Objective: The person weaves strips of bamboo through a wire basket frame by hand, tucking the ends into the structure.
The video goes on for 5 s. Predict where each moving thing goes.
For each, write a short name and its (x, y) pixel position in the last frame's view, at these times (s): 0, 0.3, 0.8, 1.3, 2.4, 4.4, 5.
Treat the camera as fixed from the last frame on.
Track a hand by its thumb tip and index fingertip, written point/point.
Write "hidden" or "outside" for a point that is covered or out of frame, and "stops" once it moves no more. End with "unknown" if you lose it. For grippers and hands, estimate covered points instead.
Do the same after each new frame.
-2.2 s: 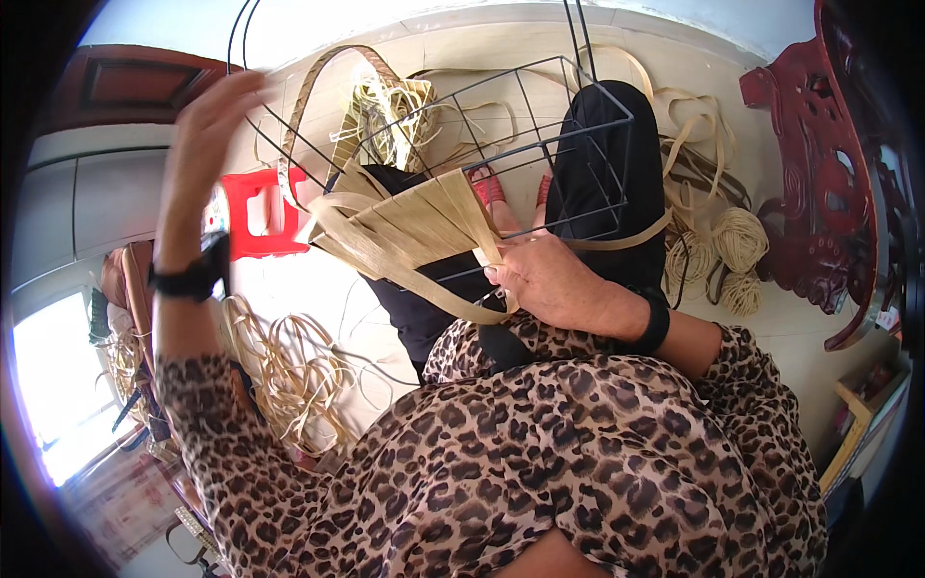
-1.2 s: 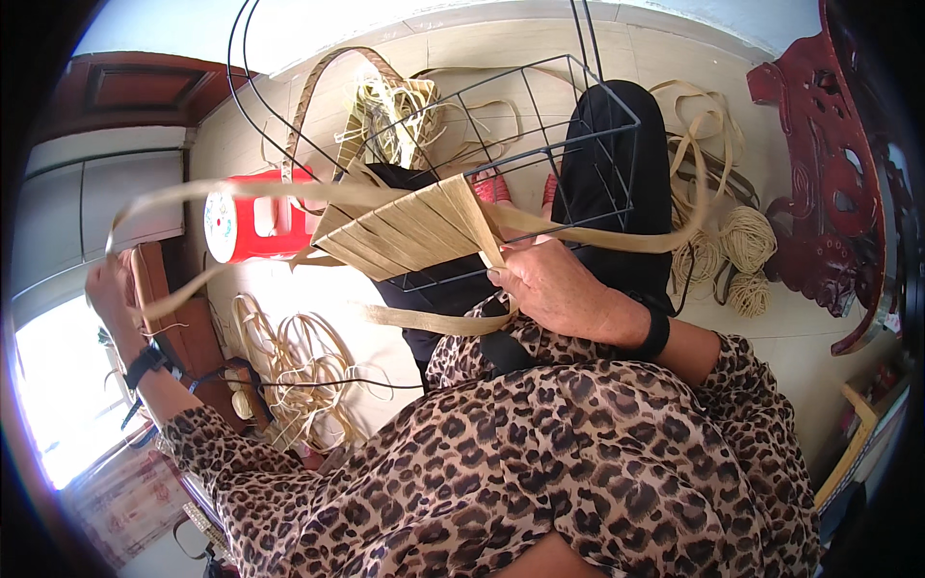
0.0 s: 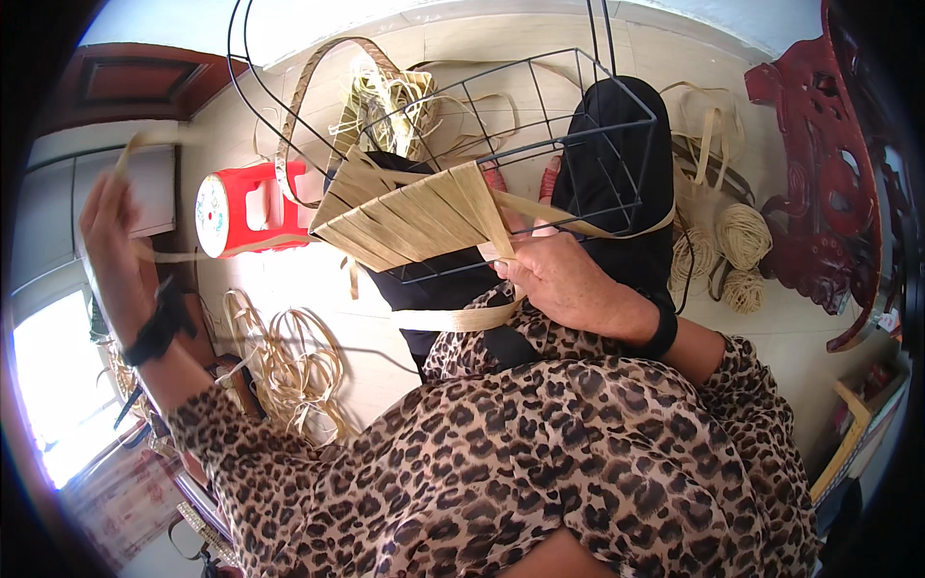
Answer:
partly woven black wire basket frame: (477, 168) (475, 170) (477, 176) (470, 183) (496, 173) (483, 166) (482, 167)
long flat tan bamboo strip: (549, 215) (224, 293) (511, 221) (393, 158) (469, 326) (224, 253) (550, 218)
left hand: (132, 177)/(140, 184) (116, 326)/(120, 325) (485, 154)/(493, 137) (185, 142)/(194, 144) (477, 169)/(488, 156) (115, 280)/(115, 273) (394, 134)/(407, 117)
right hand: (509, 258)/(528, 262) (507, 256)/(522, 262) (506, 260)/(521, 268) (492, 262)/(507, 269) (518, 258)/(536, 266) (511, 252)/(522, 257) (514, 255)/(529, 257)

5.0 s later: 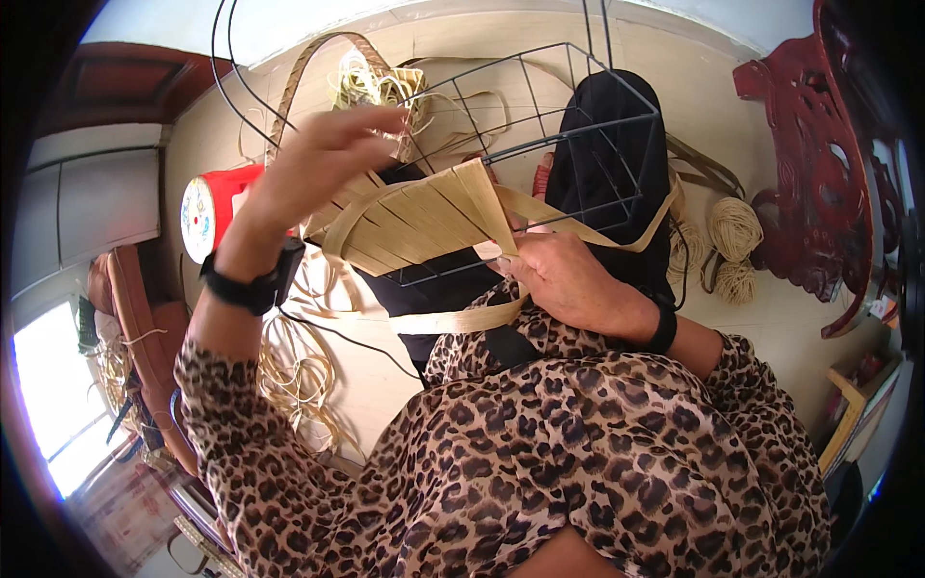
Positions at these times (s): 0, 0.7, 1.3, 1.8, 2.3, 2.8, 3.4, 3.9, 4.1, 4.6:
partly woven black wire basket frame: (481, 165) (482, 166) (497, 174) (501, 176) (488, 173) (509, 181) (518, 180) (512, 164) stops
long flat tan bamboo strip: (549, 215) (457, 316) (396, 167) (471, 320) (466, 329) (482, 313) (482, 297) stops
left hand: (394, 133)/(406, 115) (98, 284)/(96, 274) (368, 237)/(351, 142) (159, 244)/(172, 229) (172, 259)/(165, 263) (516, 148)/(512, 132) (524, 133)/(509, 130) (486, 109)/(498, 111) (485, 119)/(495, 111) (503, 131)/(495, 125)
right hand: (514, 252)/(529, 253) (511, 252)/(532, 259) (532, 247)/(527, 242) (534, 248)/(531, 242) (521, 253)/(532, 260) (537, 229)/(541, 241) (539, 218)/(542, 232) (536, 222)/(547, 239) (538, 219)/(549, 236) (534, 215)/(554, 234)

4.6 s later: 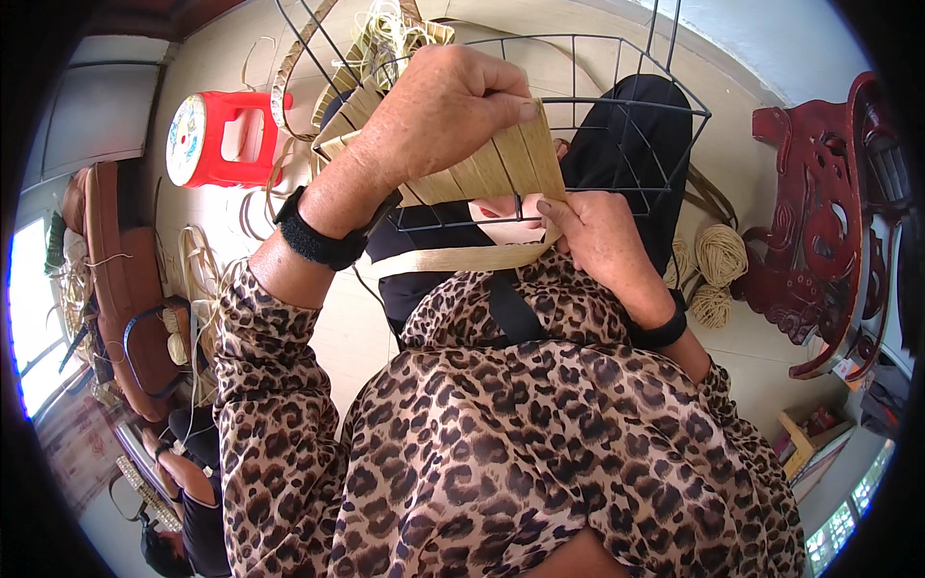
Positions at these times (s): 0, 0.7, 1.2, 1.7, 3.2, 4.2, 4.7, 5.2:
partly woven black wire basket frame: (535, 133) (513, 121) (511, 117) (525, 115) (538, 113) (546, 112) stops
long flat tan bamboo strip: (477, 259) (513, 246) (535, 216) (550, 196) (543, 41) outside outside outside
left hand: (539, 97)/(531, 90) (548, 185)/(581, 100) (540, 165)/(570, 79) (550, 150)/(590, 96) (584, 170)/(593, 92) (560, 68)/(559, 70) (580, 54)/(576, 64) (582, 56)/(575, 61)
right hand: (545, 188)/(558, 211) (544, 192)/(555, 203) (627, 185)/(630, 190) (589, 119)/(572, 115) (537, 18)/(524, 13) outside outside unknown

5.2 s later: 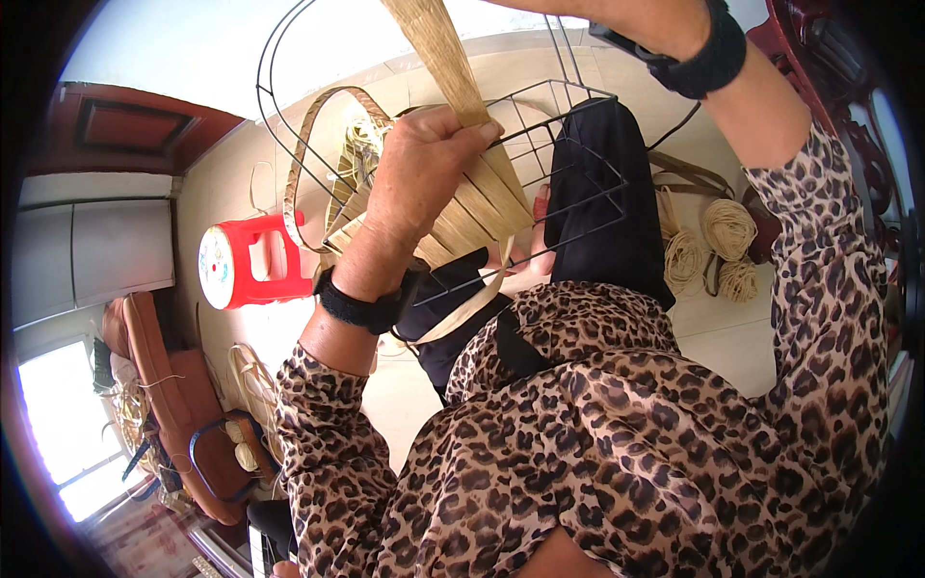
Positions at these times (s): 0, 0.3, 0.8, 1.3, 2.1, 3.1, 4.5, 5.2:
partly woven black wire basket frame: (494, 173) (478, 219) (506, 188) (503, 191) (461, 197) (465, 245) (472, 240) (461, 245)
long flat tan bamboo strip: (445, 65) (488, 119) (575, 147) (463, 126) (334, 227) (295, 241) (353, 147) (355, 134)
left hand: (502, 120)/(502, 124) (493, 128)/(499, 119) (516, 145)/(528, 130) (505, 165)/(516, 149) (452, 211)/(453, 197) (413, 235)/(423, 229) (414, 177)/(428, 182) (416, 174)/(429, 185)
right hand: outside (457, 126)/(442, 70) (661, 234)/(625, 214) (591, 45)/(583, 42) outside (565, 90)/(570, 126) (567, 153)/(556, 151) (601, 169)/(562, 150)

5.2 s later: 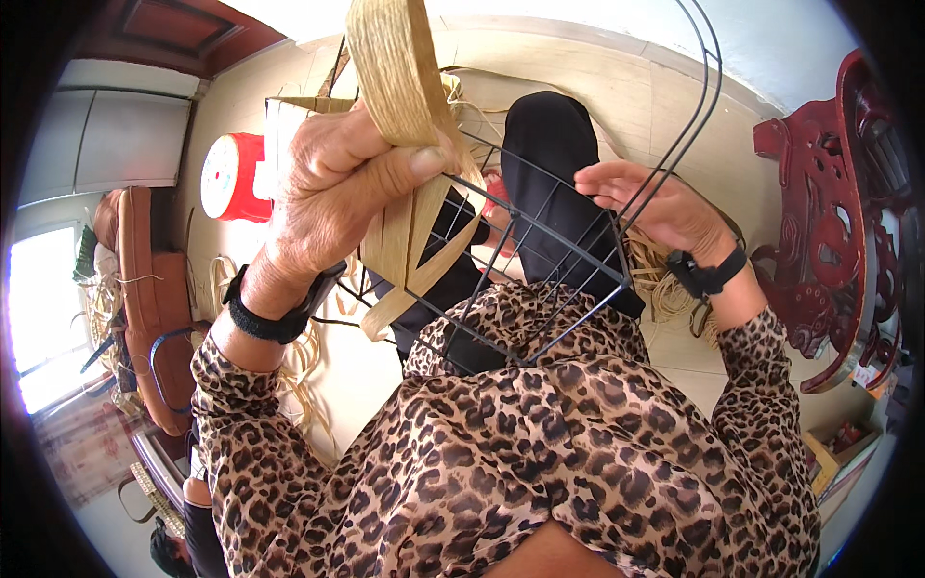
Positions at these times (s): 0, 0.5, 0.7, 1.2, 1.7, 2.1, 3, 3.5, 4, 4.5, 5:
partly woven black wire basket frame: (470, 224) (447, 213) (435, 202) (441, 203) (439, 210) (439, 228) (494, 189) (492, 192) (482, 195) (481, 211) (406, 215)
long flat tan bamboo strip: (393, 79) (422, 83) (446, 77) (570, 85) (459, 251) (475, 270) (528, 275) (556, 264) (525, 277) (516, 286) (474, 274)
left hand: (445, 139)/(454, 154) (445, 147)/(446, 151) (438, 144)/(445, 136) (470, 135)/(451, 148) (435, 174)/(469, 160) (468, 150)/(496, 148) (452, 241)/(407, 236) (461, 250)/(452, 240) (429, 259)/(413, 252) (454, 168)/(447, 107) (427, 185)/(430, 144)
right hand: (628, 187)/(595, 155) (505, 227)/(449, 207) (517, 206)/(509, 211) (701, 46)/(696, 49) (547, 64)/(503, 35) (466, 211)/(448, 207) (498, 213)/(465, 192) (517, 211)/(478, 183) (517, 207)/(482, 179) (493, 185)/(508, 180) (477, 168)/(492, 163)

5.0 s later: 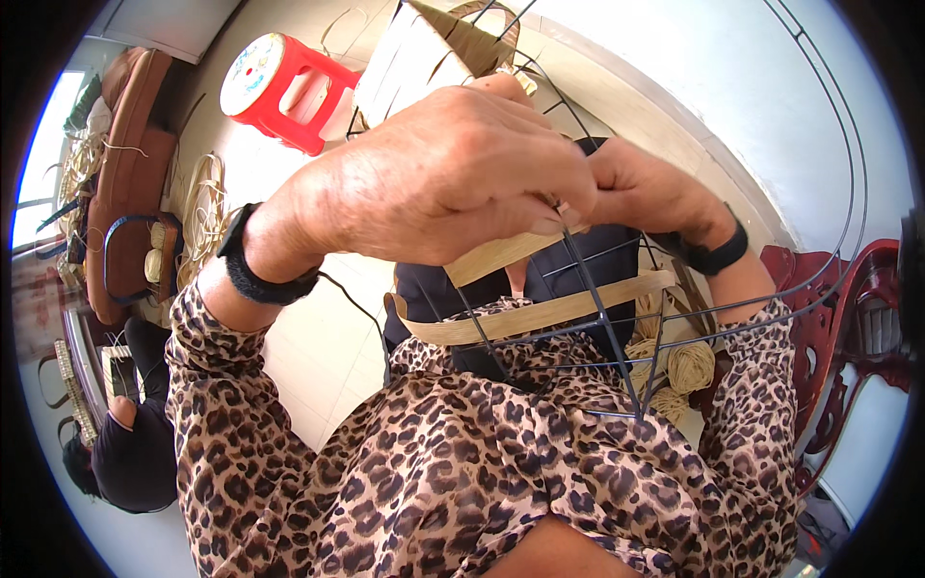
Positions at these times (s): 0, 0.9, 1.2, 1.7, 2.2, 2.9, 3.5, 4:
partly woven black wire basket frame: (520, 246) (544, 253) (559, 251) (550, 233) (558, 222) (547, 214) stops
long flat tan bamboo strip: (542, 314) (615, 189) (634, 158) (617, 134) (612, 131) (600, 125) (572, 110) (578, 101)
left hand: (555, 229)/(574, 191) (584, 233)/(566, 214) (610, 220)/(611, 195) (591, 200)/(593, 176) (590, 183)/(593, 164) (577, 179)/(571, 157) (572, 178)/(573, 159) (573, 156)/(560, 141)
right hand: (573, 212)/(577, 206) (677, 156)/(632, 143) (689, 254)/(655, 223) (774, 172)/(769, 171) (623, 228)/(590, 201) (770, 193)/(766, 174) (793, 193)/(785, 187) (632, 244)/(589, 213)

